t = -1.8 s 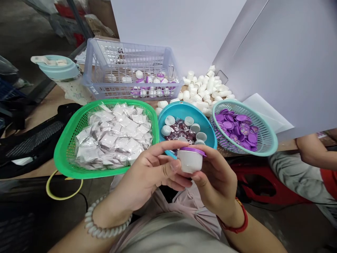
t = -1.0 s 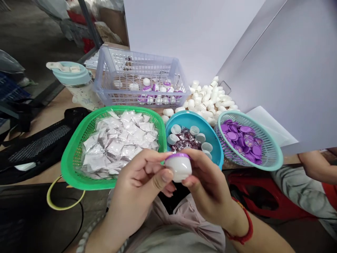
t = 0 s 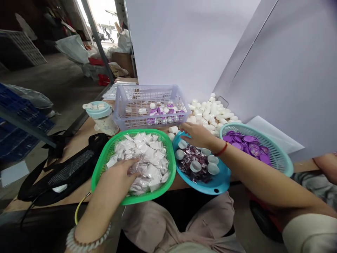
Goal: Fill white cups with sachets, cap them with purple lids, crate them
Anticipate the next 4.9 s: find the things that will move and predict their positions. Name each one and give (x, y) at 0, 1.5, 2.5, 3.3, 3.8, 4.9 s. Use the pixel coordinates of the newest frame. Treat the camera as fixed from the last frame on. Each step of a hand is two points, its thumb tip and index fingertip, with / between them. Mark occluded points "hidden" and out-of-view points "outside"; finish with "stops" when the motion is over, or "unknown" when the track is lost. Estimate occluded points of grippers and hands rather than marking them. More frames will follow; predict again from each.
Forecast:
white plastic cup: hidden (224, 173) (227, 176) (197, 172) (190, 172) (191, 183)
white sachet: (136, 167) hidden (224, 172) (196, 172) (189, 170) hidden
left hand: (136, 168)/(139, 160) (189, 158)/(193, 153) (237, 176)/(221, 164) (206, 170)/(197, 164) (200, 174)/(193, 164) (196, 185)/(200, 180)
right hand: (182, 136)/(180, 131) (223, 178)/(219, 166) (223, 190)/(230, 163) (239, 139)/(236, 140) unknown

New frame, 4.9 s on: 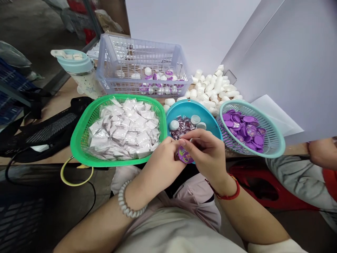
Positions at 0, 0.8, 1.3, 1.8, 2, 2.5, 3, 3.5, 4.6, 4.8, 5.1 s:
white plastic cup: (179, 153) (186, 149) (187, 149) (195, 152) (191, 147) (184, 141) (186, 140) (183, 146) (192, 154) (198, 156) (195, 154)
white sachet: hidden hidden (188, 147) (195, 150) (191, 145) (184, 139) (186, 138) hidden hidden hidden hidden
purple lid: (185, 155) (194, 150) (192, 161) (188, 173) (189, 166) (187, 154) (200, 151) (191, 147) (192, 144) (199, 145) (196, 144)
left hand: (184, 155)/(189, 151) (195, 155)/(198, 137) (192, 148)/(185, 141) (198, 153)/(188, 146) (195, 149)/(185, 142) (189, 141)/(175, 137) (190, 141)/(175, 137) (193, 146)/(180, 143) (194, 158)/(190, 142) (197, 159)/(193, 144) (197, 155)/(191, 142)
right hand: (181, 140)/(183, 141) (193, 133)/(194, 137) (189, 162)/(195, 151) (190, 160)/(197, 159) (192, 150)/(196, 150) (185, 164)/(190, 157) (193, 158)/(210, 144) (189, 158)/(195, 141) (195, 164)/(198, 146) (206, 161)/(205, 148) (201, 158)/(204, 146)

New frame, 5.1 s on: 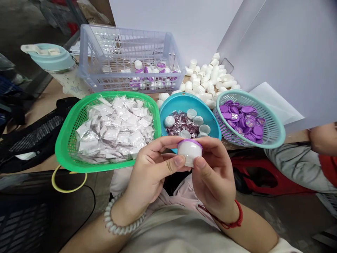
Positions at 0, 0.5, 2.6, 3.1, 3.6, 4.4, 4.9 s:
white plastic cup: (189, 154) (176, 148) hidden hidden hidden hidden hidden
purple lid: (190, 143) (175, 139) hidden hidden hidden hidden hidden
white plastic cup: hidden hidden (96, 146) (130, 145) (139, 139) (161, 141) (167, 146)
small foil sachet: hidden hidden hidden hidden (175, 129) (164, 138) (167, 144)
left hand: (191, 155)/(184, 140) (177, 140)/(171, 138) (107, 150)/(104, 134) (136, 149)/(141, 137) (141, 145)/(144, 129) (164, 146)/(162, 139) (165, 156)/(169, 156)
right hand: (196, 158)/(199, 144) (178, 153)/(176, 142) (167, 120)/(164, 120) (170, 128)/(169, 123) (175, 129)/(173, 127) (181, 157)/(169, 135) unknown

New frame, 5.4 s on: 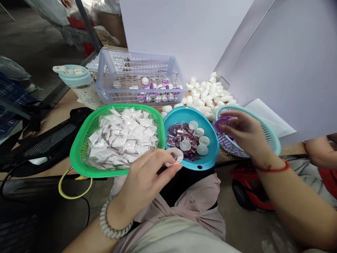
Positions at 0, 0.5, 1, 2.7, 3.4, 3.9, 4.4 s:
white plastic cup: (174, 157) (172, 167) (174, 158) (174, 79) hidden hidden hidden
purple lid: (223, 124) (177, 162) (180, 163) hidden hidden hidden hidden
stack of white cups: hidden hidden hidden hidden hidden (159, 108) (177, 100)
left hand: (177, 165)/(175, 165) (183, 177)/(173, 150) (182, 173)/(176, 146) (64, 161)/(70, 175) (98, 165)/(96, 181) (101, 166)/(101, 182) (145, 135)/(146, 132)
right hand: (219, 128)/(218, 121) (177, 162)/(174, 153) (176, 166)/(177, 149) (171, 85)/(171, 79) unknown

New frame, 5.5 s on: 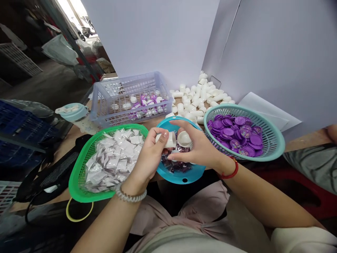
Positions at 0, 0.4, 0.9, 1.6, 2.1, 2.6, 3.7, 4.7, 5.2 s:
stack of white cups: (184, 139) (182, 160) (186, 162) (184, 153) (178, 146) hidden hidden hidden hidden
white plastic cup: (167, 140) (153, 144) (160, 144) (176, 152) (172, 146) (146, 146) (93, 171) (131, 161) (157, 171)
white sachet: hidden hidden hidden hidden hidden hidden (129, 164) (132, 156) (157, 167)
left hand: (170, 128)/(168, 135) (154, 132)/(156, 140) (158, 146)/(165, 136) (179, 152)/(176, 146) (172, 146)/(167, 137) (156, 148)/(151, 134) (105, 175)/(99, 160) (141, 165)/(134, 163) (163, 178)/(159, 171)
right hand: (168, 157)/(169, 128) (184, 161)/(178, 154) (187, 160)/(178, 152) (181, 162)/(184, 148) (175, 157)/(175, 136) (175, 161)/(166, 161) (140, 164)/(135, 166) (137, 156)/(132, 151) (174, 180)/(164, 172)

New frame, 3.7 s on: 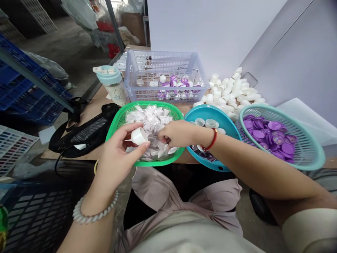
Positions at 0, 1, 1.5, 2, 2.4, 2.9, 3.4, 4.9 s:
white plastic cup: (140, 136) (185, 134) (211, 150) (207, 165) (193, 162) (193, 163) (204, 160) hidden
white sachet: (161, 140) (189, 129) (216, 145) (208, 162) (195, 159) hidden hidden hidden
purple lid: hidden hidden hidden hidden (280, 125) (200, 157) (199, 151) hidden
left hand: (152, 143)/(144, 127) (194, 140)/(187, 137) (213, 159)/(217, 150) (221, 176)/(213, 172) (209, 171)/(196, 166) (216, 173)/(193, 159) (200, 155)/(199, 151) (178, 140)/(176, 131)
right hand: (171, 142)/(166, 143) (194, 130)/(193, 123) (239, 162)/(228, 151) (252, 129)/(260, 129) (268, 124)/(275, 125) (204, 175)/(206, 159) (206, 166)/(206, 146) (195, 126)/(195, 125)

